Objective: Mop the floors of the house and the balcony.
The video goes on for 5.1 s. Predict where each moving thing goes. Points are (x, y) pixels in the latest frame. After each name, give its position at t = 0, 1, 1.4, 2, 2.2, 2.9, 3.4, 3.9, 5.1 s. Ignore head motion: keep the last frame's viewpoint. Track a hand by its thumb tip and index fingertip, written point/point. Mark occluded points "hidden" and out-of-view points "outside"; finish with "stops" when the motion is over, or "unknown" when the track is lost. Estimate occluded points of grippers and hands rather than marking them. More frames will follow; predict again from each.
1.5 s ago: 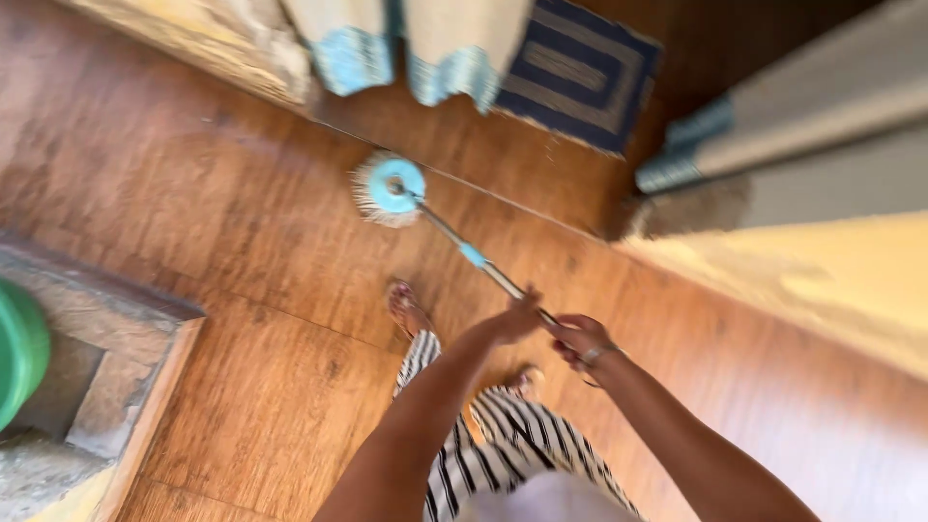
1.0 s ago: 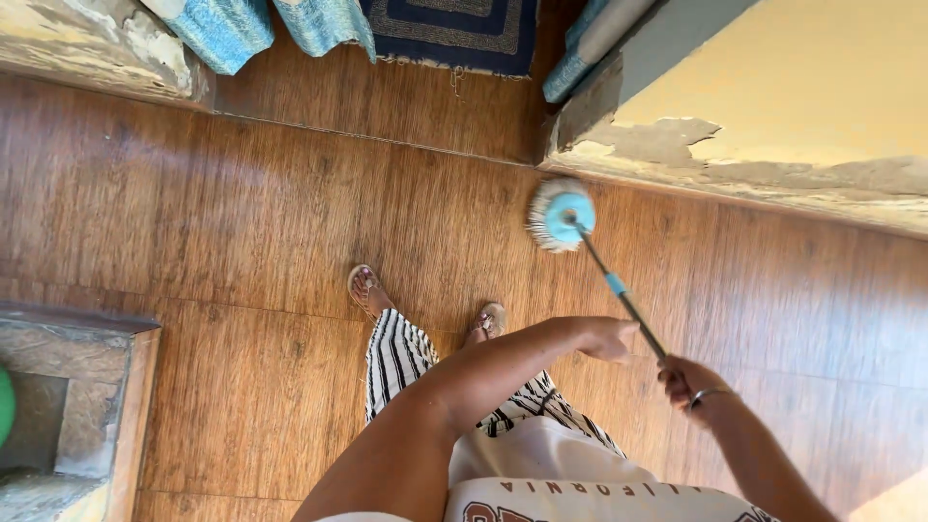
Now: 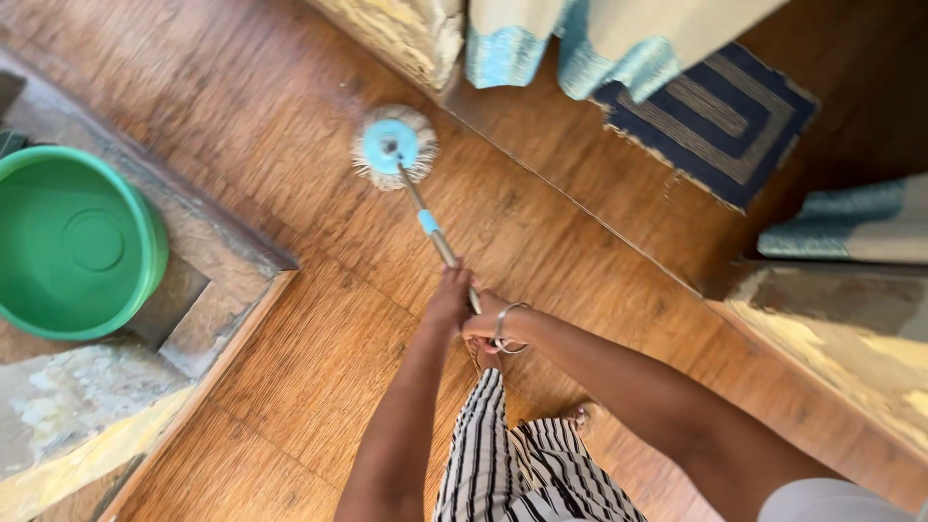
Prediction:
spin mop with blue head: (428, 222) (576, 291) (503, 366) outside (447, 500) (692, 406) outside outside outside
left hand: (479, 305)/(480, 285) (612, 367)/(611, 328) (560, 420)/(556, 397) (493, 518)/(466, 492) (537, 492)/(507, 464) (761, 507)/(759, 463) outside outside outside
right hand: (469, 338)/(478, 305) (624, 395)/(634, 393) (568, 468)/(573, 463) outside (540, 516)/(555, 519) (740, 483)/(752, 495) outside outside outside

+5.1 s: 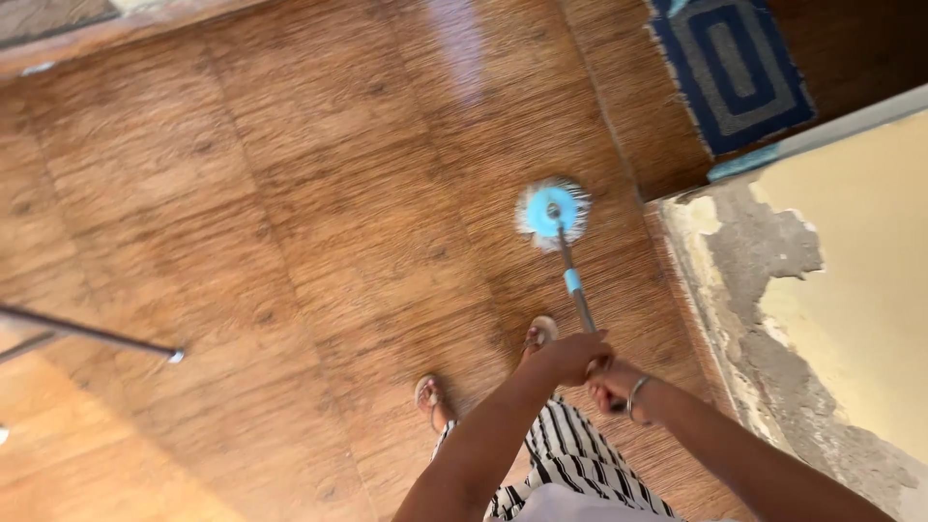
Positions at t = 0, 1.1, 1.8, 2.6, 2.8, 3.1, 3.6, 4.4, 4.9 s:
spin mop with blue head: (571, 280) (459, 389) (663, 376) outside outside outside outside outside outside
left hand: (587, 378)/(615, 349) (535, 443)/(513, 400) (680, 516)/(651, 471) outside outside outside outside/(73, 507) (27, 503)/(29, 463) outside
right hand: (584, 378)/(592, 385) (546, 454)/(555, 459) (665, 453)/(679, 465) outside outside (121, 498)/(125, 498) (84, 500)/(87, 493) (53, 518)/(55, 521) outside

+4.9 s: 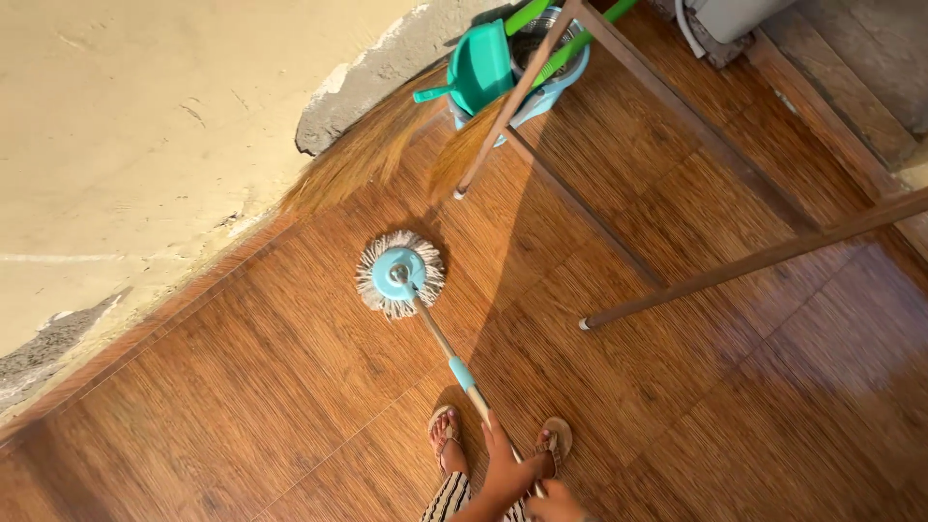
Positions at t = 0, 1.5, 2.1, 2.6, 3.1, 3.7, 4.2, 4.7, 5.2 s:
spin mop with blue head: (461, 373) (382, 315) (356, 385) (579, 378) outside (401, 445) (328, 380) outside outside
left hand: (543, 458)/(483, 412) (443, 403)/(408, 359) (459, 418)/(400, 404) (630, 509)/(608, 477) outside outside/(429, 500) (397, 446)/(368, 407) outside outside
right hand: (541, 500)/(547, 502) (412, 437)/(423, 443) (450, 451)/(456, 456) (616, 488)/(624, 498) outside outside (340, 507)/(346, 515) outside outside

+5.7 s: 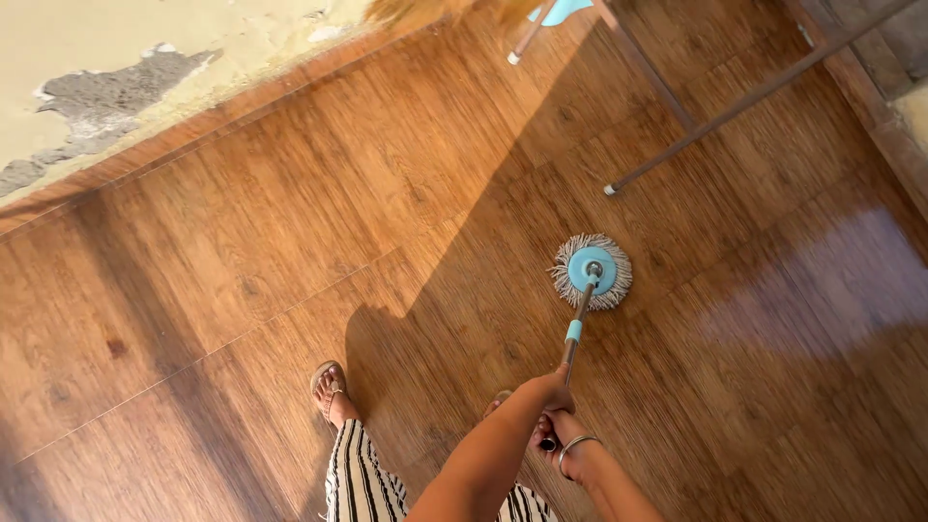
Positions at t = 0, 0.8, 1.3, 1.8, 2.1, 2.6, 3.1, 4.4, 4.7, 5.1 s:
spin mop with blue head: (574, 331) (81, 278) (165, 252) (95, 206) outside outside outside outside outside outside
left hand: (575, 412)/(568, 366) (185, 306)/(157, 301) (231, 290)/(199, 289) (123, 247)/(124, 237) outside outside outside outside outside (0, 354)/outside
right hand: (541, 402)/(547, 416) (140, 344)/(145, 342) (250, 325)/(257, 328) (157, 284)/(164, 289) outside outside outside outside outside outside

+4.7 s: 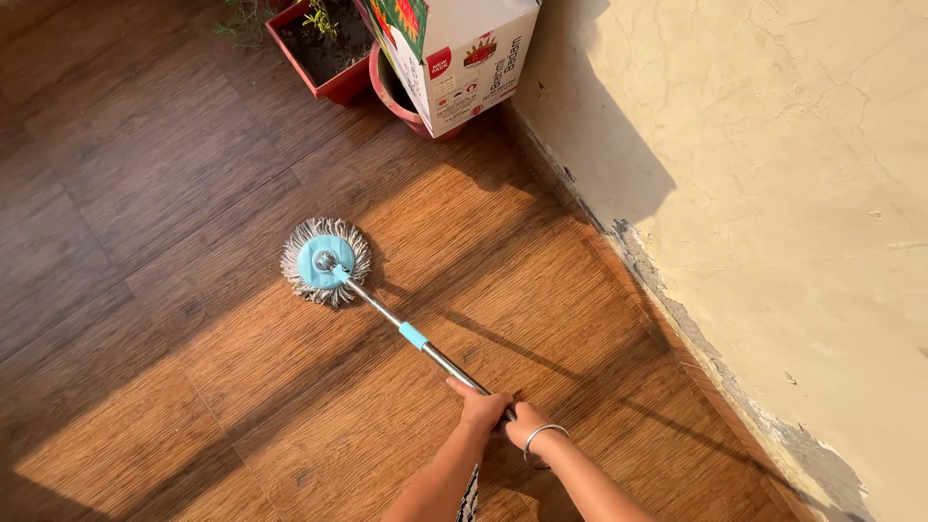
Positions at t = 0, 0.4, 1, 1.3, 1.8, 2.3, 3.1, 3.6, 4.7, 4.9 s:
spin mop with blue head: (412, 335) (570, 422) outside outside (348, 461) outside outside outside outside outside
left hand: (507, 396)/(442, 380) outside/(554, 487) outside outside outside/(366, 519) outside outside outside outside outside
right hand: (507, 426)/(512, 423) outside outside outside outside outside outside outside outside outside

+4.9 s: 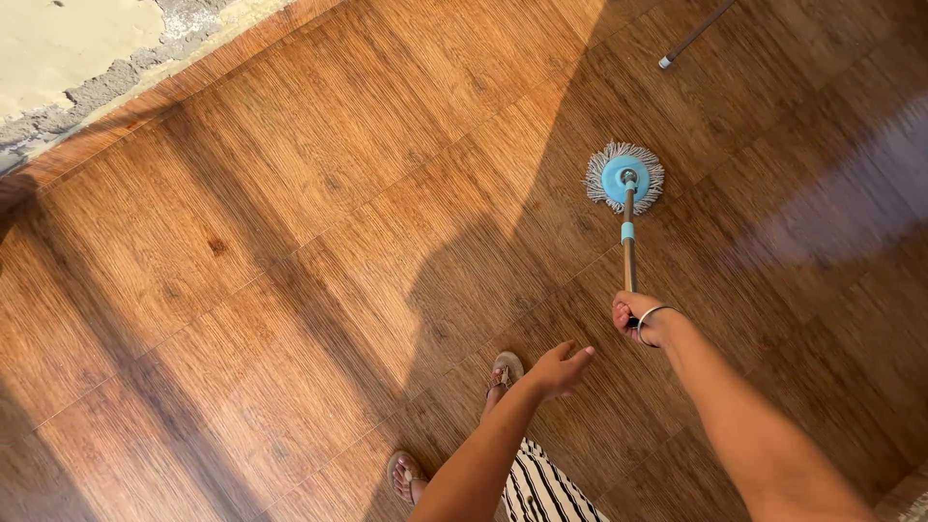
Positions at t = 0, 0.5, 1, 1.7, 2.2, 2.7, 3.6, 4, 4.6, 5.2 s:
spin mop with blue head: (626, 232) (394, 346) outside (553, 359) (681, 309) outside (416, 438) (341, 374) outside outside
left hand: (594, 353)/(575, 343) (464, 421)/(439, 389) outside (613, 451)/(596, 428) (660, 459)/(630, 432) outside outside/(464, 507) outside/(335, 508) outside outside
right hand: (612, 301)/(625, 303) (441, 468)/(445, 478) outside (616, 455)/(614, 460) (675, 395)/(686, 397) outside (481, 493)/(479, 504) (367, 425)/(370, 426) outside outside

